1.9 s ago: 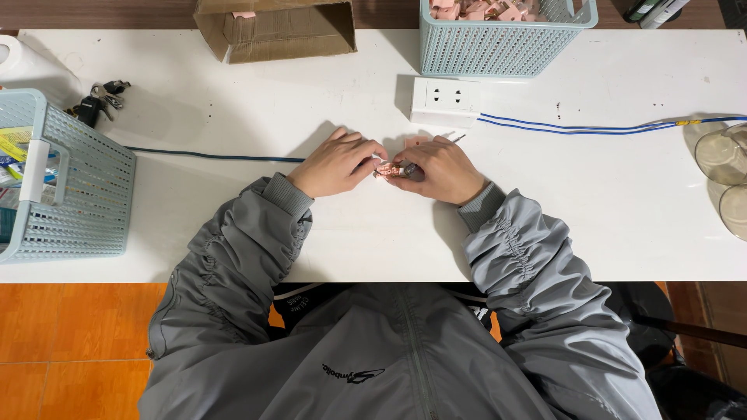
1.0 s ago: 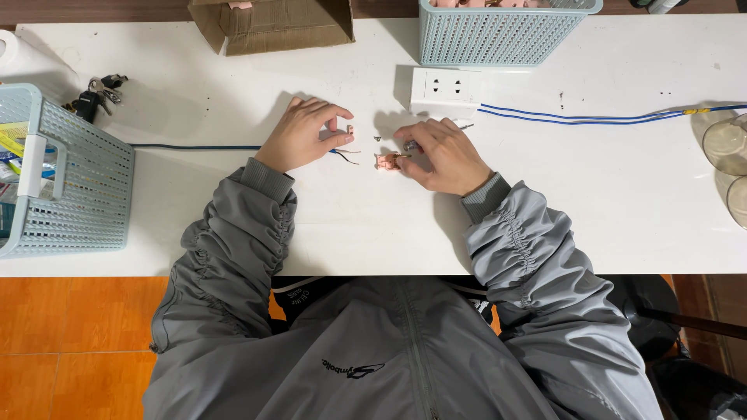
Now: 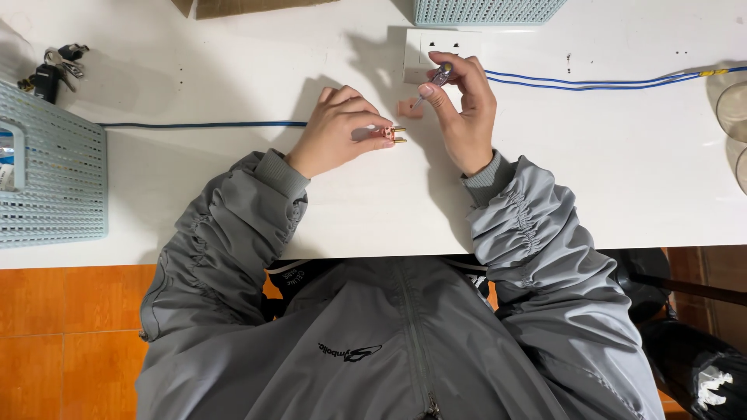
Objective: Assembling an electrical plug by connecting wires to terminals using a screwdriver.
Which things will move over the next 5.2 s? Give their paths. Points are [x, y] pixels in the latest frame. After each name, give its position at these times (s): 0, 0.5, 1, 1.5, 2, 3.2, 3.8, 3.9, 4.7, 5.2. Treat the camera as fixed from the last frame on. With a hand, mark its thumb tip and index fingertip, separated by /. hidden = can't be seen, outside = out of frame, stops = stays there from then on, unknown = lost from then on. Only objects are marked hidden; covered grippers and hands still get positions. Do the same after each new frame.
clear-handled tester screwdriver: [435, 82] [413, 97] [412, 103] [402, 111] [401, 115] [400, 112] [402, 112] [402, 111] [403, 113] [456, 75]
left hand: [392, 144]/[390, 129] [394, 145]/[376, 139] [394, 146]/[384, 134] [393, 146]/[378, 134] [391, 146]/[380, 135] [390, 146]/[378, 132] [390, 146]/[379, 132] [389, 147]/[381, 131] [390, 147]/[379, 133] [382, 130]/[387, 107]
right hand: [423, 83]/[433, 58] [417, 99]/[417, 62] [418, 99]/[411, 69] [412, 105]/[396, 81] [397, 113]/[397, 90] [407, 108]/[396, 84] [409, 106]/[396, 79] [405, 109]/[399, 83] [403, 114]/[398, 89] [451, 80]/[441, 53]

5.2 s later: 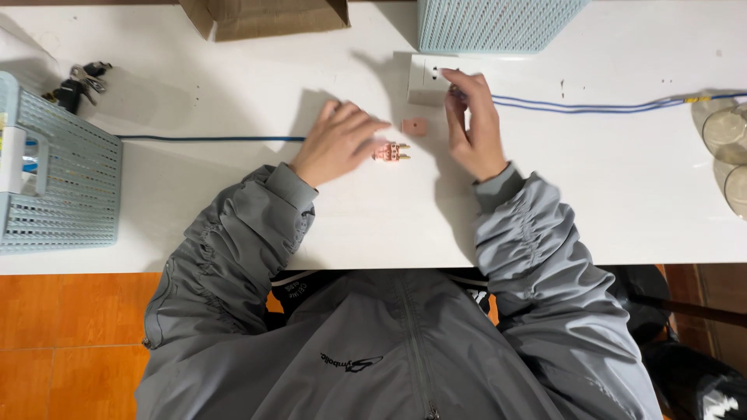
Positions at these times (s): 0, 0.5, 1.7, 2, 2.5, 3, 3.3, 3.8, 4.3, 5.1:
pink plug body with brass pins: [390, 152] [390, 152] [392, 154] [392, 155] [389, 148] [393, 135] [385, 128] [350, 79] [323, 54] [352, 74]
pink plug cover: [413, 126] [413, 124] [390, 155] [390, 155] [389, 148] [393, 135] [384, 129] [350, 80] [323, 56] [352, 75]
clear-handled tester screwdriver: [456, 93] [439, 125] [415, 146] [413, 150] [412, 144] [418, 133] [416, 128] [400, 130] [403, 123] [396, 122]
left hand: [385, 145]/[391, 124] [367, 129]/[372, 130] [385, 150]/[380, 148] [389, 154]/[387, 143] [384, 150]/[386, 135] [388, 146]/[397, 131] [378, 127]/[389, 116] [351, 93]/[347, 80] [322, 71]/[323, 56] [349, 89]/[351, 77]
right hand: [452, 98]/[443, 73] [416, 132]/[419, 114] [390, 164]/[395, 143] [388, 165]/[392, 145] [388, 159]/[392, 135] [389, 149]/[398, 129] [382, 145]/[392, 111] [371, 143]/[375, 112] [386, 123]/[381, 109] [378, 125]/[382, 127]

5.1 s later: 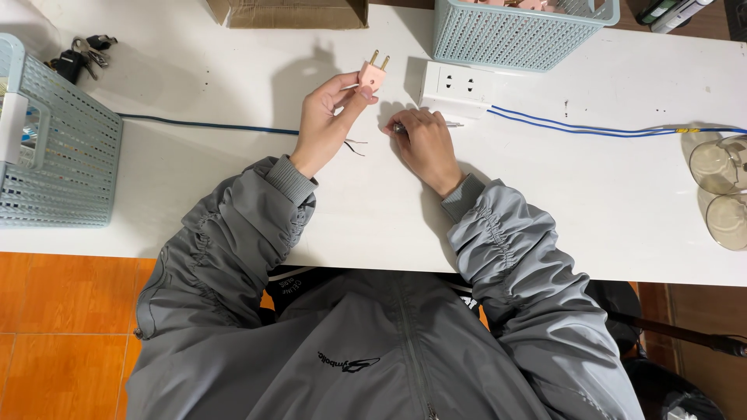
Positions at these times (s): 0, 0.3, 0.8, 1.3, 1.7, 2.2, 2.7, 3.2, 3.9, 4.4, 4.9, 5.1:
pink plug body with brass pins: [372, 76] [391, 99] [402, 122] [403, 122] [403, 122] [401, 123] [383, 94] [376, 86] [383, 92] [388, 96] stops
pink plug cover: [372, 77] [391, 100] hidden hidden hidden hidden [383, 95] [376, 87] [383, 93] [388, 97] stops
clear-handled tester screwdriver: [406, 127] [424, 129] [424, 135] [423, 137] [426, 136] [428, 134] [463, 117] [434, 117] [425, 125] [417, 114] [417, 116] [422, 122]
left hand: [369, 90]/[371, 79] [388, 111]/[393, 99] [402, 131]/[410, 124] [400, 133]/[409, 123] [402, 133]/[411, 123] [400, 127]/[409, 121] [375, 103]/[380, 95] [370, 96]/[376, 89] [377, 103]/[381, 94] [385, 110]/[383, 95] [385, 115]/[382, 104] [385, 113]/[382, 104]
right hand: [388, 129]/[392, 131] [405, 119]/[403, 119] [403, 125]/[402, 126] [400, 127]/[399, 127] [406, 125]/[405, 123] [403, 124]/[405, 119] [466, 108]/[454, 99] [430, 119]/[434, 105] [422, 126]/[425, 114] [422, 120]/[422, 113] [430, 117]/[423, 118] [416, 126]/[429, 117]

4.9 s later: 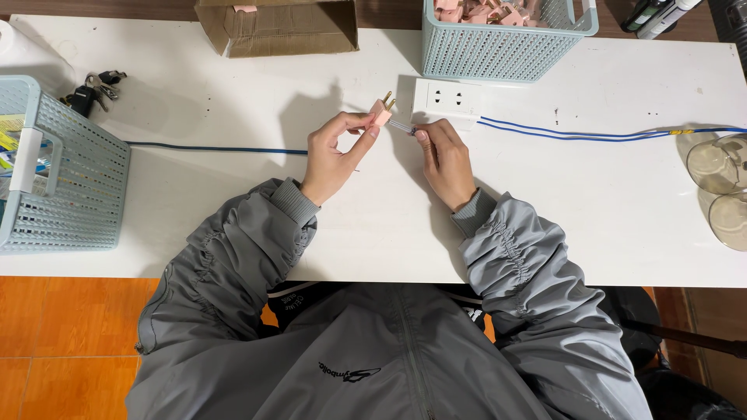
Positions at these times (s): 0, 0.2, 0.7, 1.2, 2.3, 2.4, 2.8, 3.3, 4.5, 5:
pink plug body with brass pins: [381, 113] [379, 112] [380, 112] [381, 113] [379, 112] [378, 112] [375, 110] [377, 111] [356, 97] [367, 104]
pink plug cover: [381, 114] [379, 113] [380, 114] [381, 114] [379, 113] [378, 113] [375, 111] [377, 113] [356, 98] [367, 105]
left hand: [376, 130]/[372, 121] [376, 129]/[373, 120] [376, 130]/[372, 121] [376, 129]/[373, 121] [374, 128]/[370, 119] [374, 127]/[370, 119] [370, 124]/[366, 117] [371, 126]/[367, 116] [348, 110]/[351, 90] [355, 113]/[366, 99]
right hand: [421, 130]/[414, 132] [408, 139]/[420, 130] stops

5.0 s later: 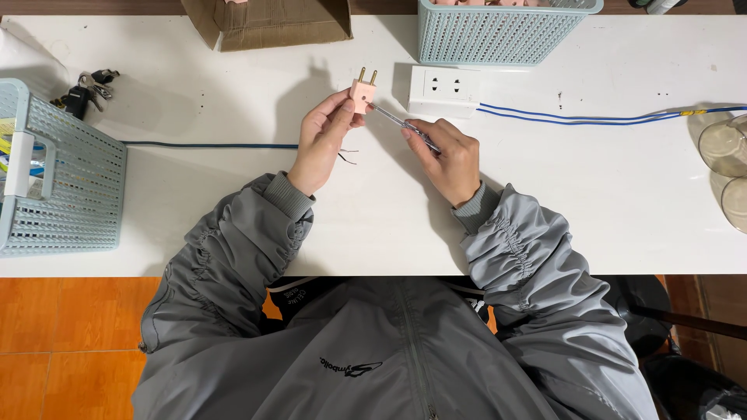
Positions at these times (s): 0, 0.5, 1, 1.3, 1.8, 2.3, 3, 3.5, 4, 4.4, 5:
pink plug body with brass pins: [362, 94] [369, 99] [369, 99] [369, 100] [369, 102] [371, 101] [369, 102] [348, 88] [300, 50] [259, 16] hidden
pink plug cover: [362, 96] [369, 100] [369, 100] [369, 101] [369, 103] [371, 102] [369, 103] [347, 88] [300, 50] [259, 16] hidden
clear-handled tester screwdriver: [410, 127] [410, 128] [409, 127] [405, 124] [405, 126] [408, 126] [400, 126] [388, 133] [381, 132] stops
left hand: [350, 104]/[361, 89] [356, 108]/[366, 95] [363, 113]/[363, 99] [364, 113]/[363, 101] [363, 114]/[364, 104] [364, 115]/[364, 105] [361, 112]/[362, 100] [337, 101]/[330, 86] [273, 78]/[287, 47] [263, 75]/[280, 52] [257, 79]/[281, 50]
right hand: [408, 131]/[408, 124] [408, 131]/[412, 121] [404, 130]/[404, 125] [408, 126]/[408, 123] [404, 132]/[406, 130] [403, 130]/[409, 126] [401, 133]/[402, 133] [391, 130]/[395, 104] [298, 57]/[297, 42] [258, 19]/[260, 8] [243, 9]/[251, 1]

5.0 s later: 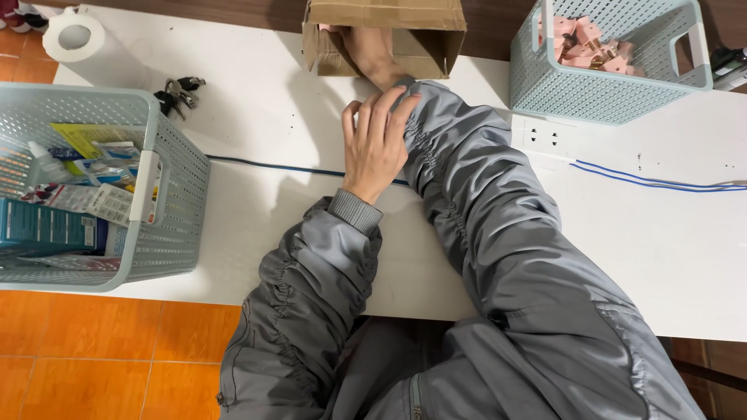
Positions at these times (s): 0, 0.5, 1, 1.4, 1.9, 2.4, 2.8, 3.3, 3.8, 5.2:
clear-handled tester screwdriver: [476, 176] [476, 176] [528, 216] stops
dark blue cable with stripped ends: [313, 170] [313, 170] [317, 173] [334, 185] [332, 194] stops
left hand: [382, 116]/[417, 92] [420, 129]/[424, 118] [448, 215]/[438, 209] [495, 220]/[487, 220] [498, 227]/[487, 227] [493, 219]/[484, 223] [497, 227]/[489, 229] stops
right hand: [329, 29]/[336, 22] [415, 98]/[403, 82] [535, 222]/[525, 207] [518, 233]/[523, 207] [515, 231]/[512, 223] [510, 225]/[516, 203] [512, 232]/[513, 218] [510, 230]/[508, 227] [514, 228]/[515, 220] [517, 230]/[518, 224]

